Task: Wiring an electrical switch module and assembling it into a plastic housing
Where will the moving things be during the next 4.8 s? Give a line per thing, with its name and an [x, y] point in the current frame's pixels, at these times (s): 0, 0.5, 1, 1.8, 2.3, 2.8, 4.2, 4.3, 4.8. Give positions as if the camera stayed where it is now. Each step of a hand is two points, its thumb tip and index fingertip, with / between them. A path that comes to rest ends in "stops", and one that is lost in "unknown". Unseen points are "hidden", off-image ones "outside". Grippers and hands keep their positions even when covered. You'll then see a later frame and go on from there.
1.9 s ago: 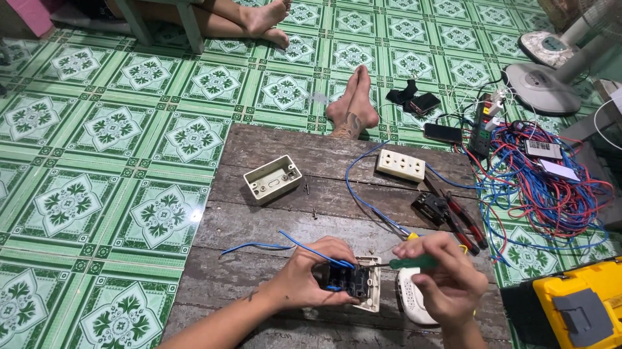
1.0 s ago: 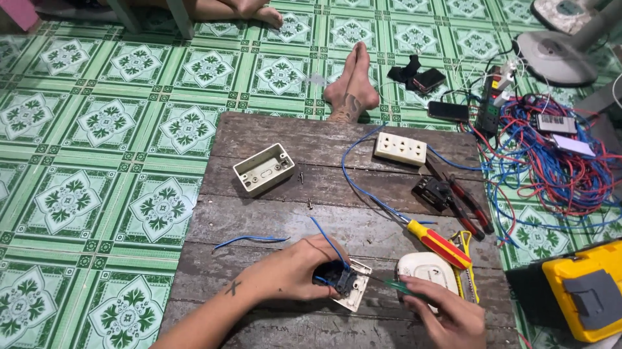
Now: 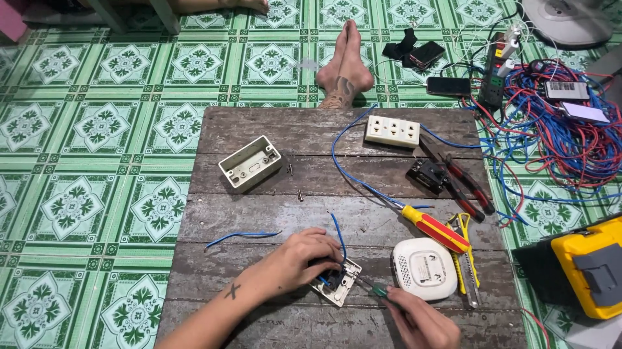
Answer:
right hand: [390, 310]/[389, 294] [387, 307]/[385, 291] [389, 306]/[381, 287] [388, 302]/[384, 284] [387, 303]/[387, 283] [390, 303]/[385, 286] [379, 304]/[386, 294] stops

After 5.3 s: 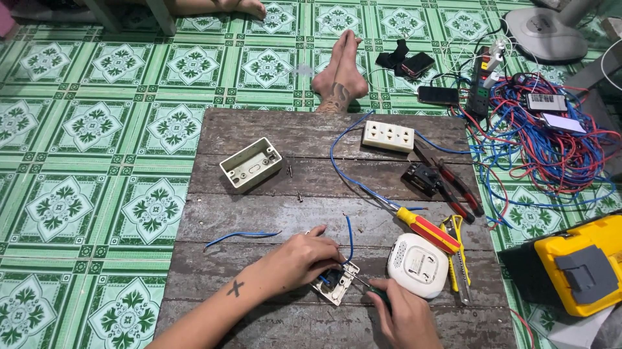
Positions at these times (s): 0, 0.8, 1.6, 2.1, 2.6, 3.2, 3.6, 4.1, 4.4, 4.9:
small green screwdriver: [373, 290] [365, 287] [361, 282] [364, 283] [360, 289] [360, 289] [360, 288] [359, 288] [359, 289] [364, 292]
left hand: [333, 268]/[341, 264] [334, 271]/[342, 266] [334, 270]/[343, 265] [325, 323]/[346, 254] [322, 305]/[333, 272] [323, 306]/[335, 276] [323, 305]/[332, 275] [322, 306]/[334, 275] [322, 306]/[334, 278] [326, 307]/[335, 273]
right hand: [373, 298]/[375, 286] [370, 296]/[365, 290] [372, 299]/[364, 280] [373, 301]/[368, 279] [377, 308]/[368, 287] stops

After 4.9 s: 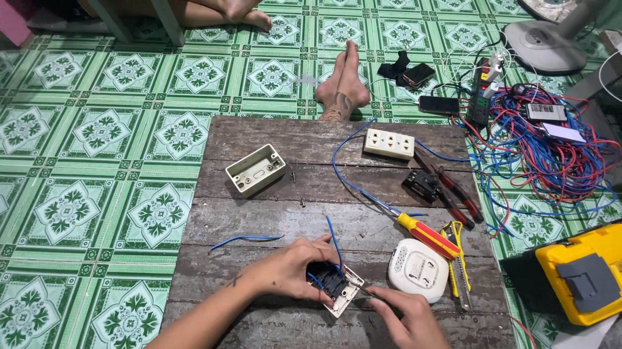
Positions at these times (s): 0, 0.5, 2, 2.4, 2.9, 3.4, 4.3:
black switch module with cream faceplate and blue leads: [333, 284] [334, 284] [328, 256] [325, 256] [324, 251] [318, 255] [318, 255]
small green screwdriver: [365, 292] [366, 292] [362, 228] stops
left hand: [328, 307]/[337, 274] [329, 305]/[341, 271] [324, 245]/[330, 237] [324, 247]/[329, 242] [322, 241]/[326, 235] [279, 203]/[283, 196] [293, 211]/[294, 209]
right hand: [376, 305]/[368, 294] [376, 303]/[364, 298] [343, 255]/[346, 229] [332, 277]/[341, 242] [357, 246]/[355, 224] [364, 237]/[365, 236] [366, 228]/[361, 220]

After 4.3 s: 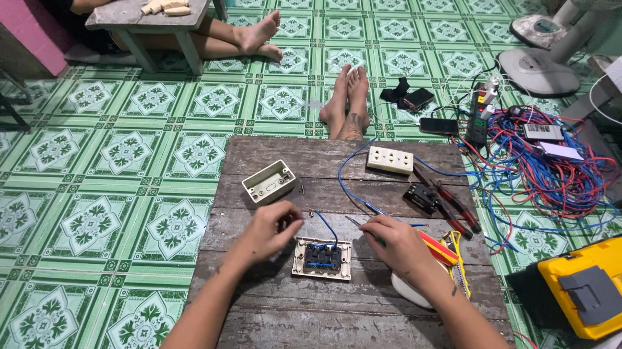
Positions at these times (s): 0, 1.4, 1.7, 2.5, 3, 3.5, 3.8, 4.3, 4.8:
black switch module with cream faceplate and blue leads: [322, 259] [322, 259] [322, 259] [327, 252] [332, 247] [337, 247] [336, 246] [340, 256] [339, 260]
left hand: [299, 221]/[301, 219] [341, 269]/[338, 264] [329, 260]/[332, 262] [327, 265]/[333, 262] [320, 255]/[332, 253] [324, 257]/[329, 246] [320, 240]/[322, 238] [325, 247]/[330, 238] [325, 250]/[325, 240]
right hand: [368, 237]/[363, 230] [338, 283]/[340, 270] [361, 257]/[351, 250] [358, 267]/[346, 256] [355, 269]/[343, 260] [360, 269]/[353, 257] [402, 222]/[400, 218] [354, 247]/[350, 237] [341, 247]/[337, 241]

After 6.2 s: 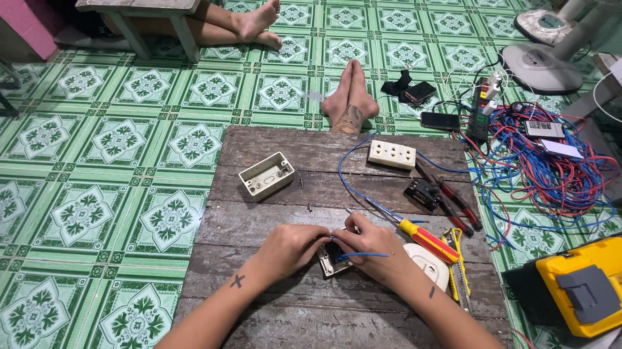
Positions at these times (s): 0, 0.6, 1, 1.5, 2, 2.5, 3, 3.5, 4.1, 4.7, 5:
left hand: [324, 241]/[326, 236] [323, 242]/[325, 231] [325, 241]/[328, 233] [319, 242]/[330, 230] [322, 239]/[324, 233] [322, 245]/[322, 249] [318, 244]/[319, 241] [322, 241]/[319, 251] [312, 239]/[314, 230] [318, 244]/[321, 241] [322, 248]/[322, 252]

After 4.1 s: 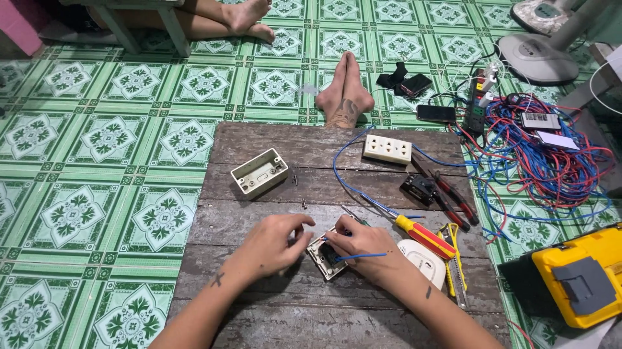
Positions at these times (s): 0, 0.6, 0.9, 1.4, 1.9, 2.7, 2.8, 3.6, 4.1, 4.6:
left hand: [307, 236]/[309, 227] [313, 241]/[316, 238] [317, 245]/[318, 249] [311, 245]/[319, 236] [313, 234]/[322, 232] [313, 238]/[314, 237] [315, 238]/[316, 238] [315, 236]/[314, 235] [312, 233]/[315, 240] [314, 234]/[309, 231]

